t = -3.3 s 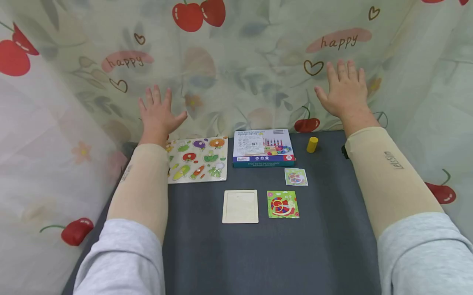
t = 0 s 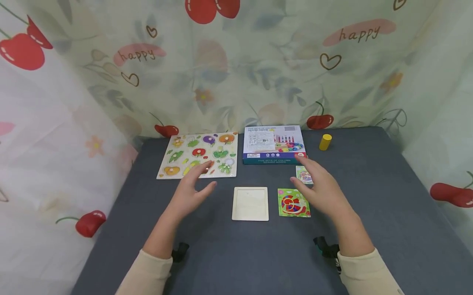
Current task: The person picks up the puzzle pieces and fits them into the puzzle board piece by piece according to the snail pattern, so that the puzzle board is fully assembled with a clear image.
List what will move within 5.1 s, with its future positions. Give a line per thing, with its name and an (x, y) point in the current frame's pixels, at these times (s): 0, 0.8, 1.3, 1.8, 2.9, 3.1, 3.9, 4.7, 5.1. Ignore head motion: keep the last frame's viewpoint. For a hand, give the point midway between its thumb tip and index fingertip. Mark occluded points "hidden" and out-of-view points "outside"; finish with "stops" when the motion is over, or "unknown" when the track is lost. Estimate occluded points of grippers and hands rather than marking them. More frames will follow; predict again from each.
green corner puzzle piece with pink flower: (282, 193) (282, 193) (282, 193) (283, 192) (284, 191) (283, 189) (273, 183) (261, 186) (254, 186)
left hand: (215, 172) (229, 188) (236, 195) stops
right hand: (291, 167) (279, 189) (279, 190) (278, 191) (281, 189) (281, 188) (270, 183) (259, 185) (253, 184)

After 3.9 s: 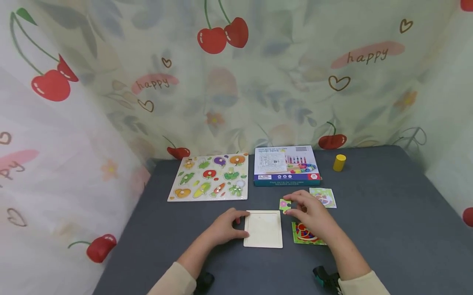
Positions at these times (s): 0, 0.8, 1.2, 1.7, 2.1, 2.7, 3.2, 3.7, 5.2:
green corner puzzle piece with pink flower: (285, 204) (273, 207) (266, 208) (257, 212) (254, 214) stops
right hand: (282, 204) (271, 207) (264, 206) (255, 209) (252, 213) (251, 215) (254, 217) (253, 214) (275, 202)

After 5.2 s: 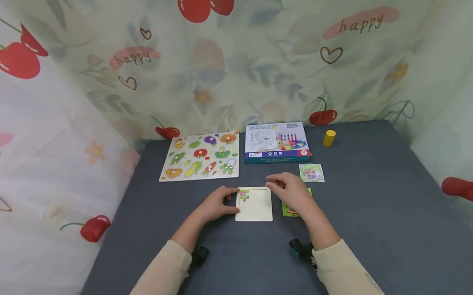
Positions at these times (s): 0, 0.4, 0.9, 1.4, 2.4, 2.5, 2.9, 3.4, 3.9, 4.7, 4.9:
green edge puzzle piece with two tabs: (296, 192) (296, 192) (296, 192) (296, 192) (295, 191) (295, 192) (295, 192) (297, 185) (291, 177) (262, 179) (257, 182)
right hand: (265, 181) (277, 179) (294, 182) (293, 190) (293, 190) (293, 191) (292, 192) (295, 186) (289, 179) (262, 180) (256, 184)

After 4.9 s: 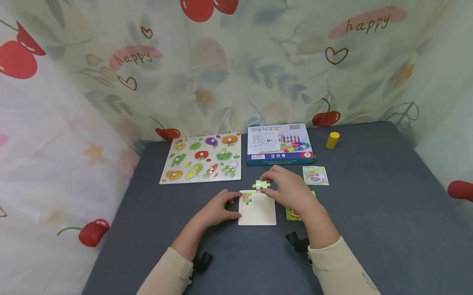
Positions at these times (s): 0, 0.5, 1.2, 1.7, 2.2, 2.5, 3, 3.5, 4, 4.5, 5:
green edge puzzle piece with two tabs: (261, 185) (257, 191) (257, 195) stops
right hand: (260, 186) (256, 192) (254, 196) (254, 196) (255, 196) (255, 195) (255, 194) (259, 187) (266, 180) (279, 178) (294, 179)

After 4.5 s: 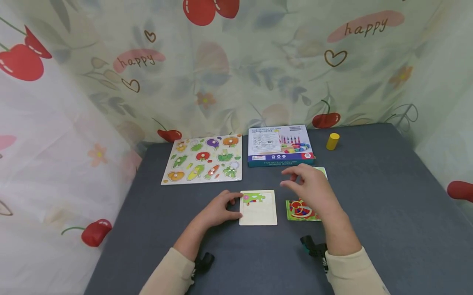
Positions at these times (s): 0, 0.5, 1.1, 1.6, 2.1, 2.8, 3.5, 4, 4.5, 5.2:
light green corner puzzle piece: (311, 196) (311, 196) (311, 196) (311, 196) (311, 195) (313, 195) (312, 192) (313, 181) (307, 174) (287, 177)
right hand: (280, 179) (294, 179) (305, 187) (308, 194) (310, 195) (312, 195) (312, 190) (313, 181) (308, 175) (289, 176)

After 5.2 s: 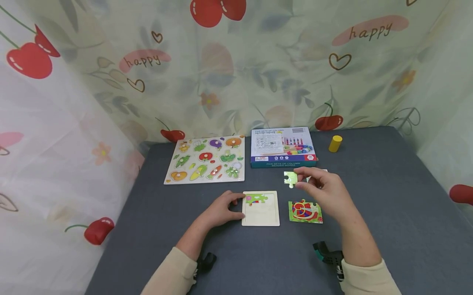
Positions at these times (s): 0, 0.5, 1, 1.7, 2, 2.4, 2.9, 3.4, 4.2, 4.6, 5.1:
light green corner puzzle piece: (291, 178) (276, 182) (271, 185) (270, 194) (270, 196) stops
right hand: (292, 177) (278, 180) (273, 183) (271, 190) (270, 192) (271, 194) (268, 194) (268, 195) (267, 197) stops

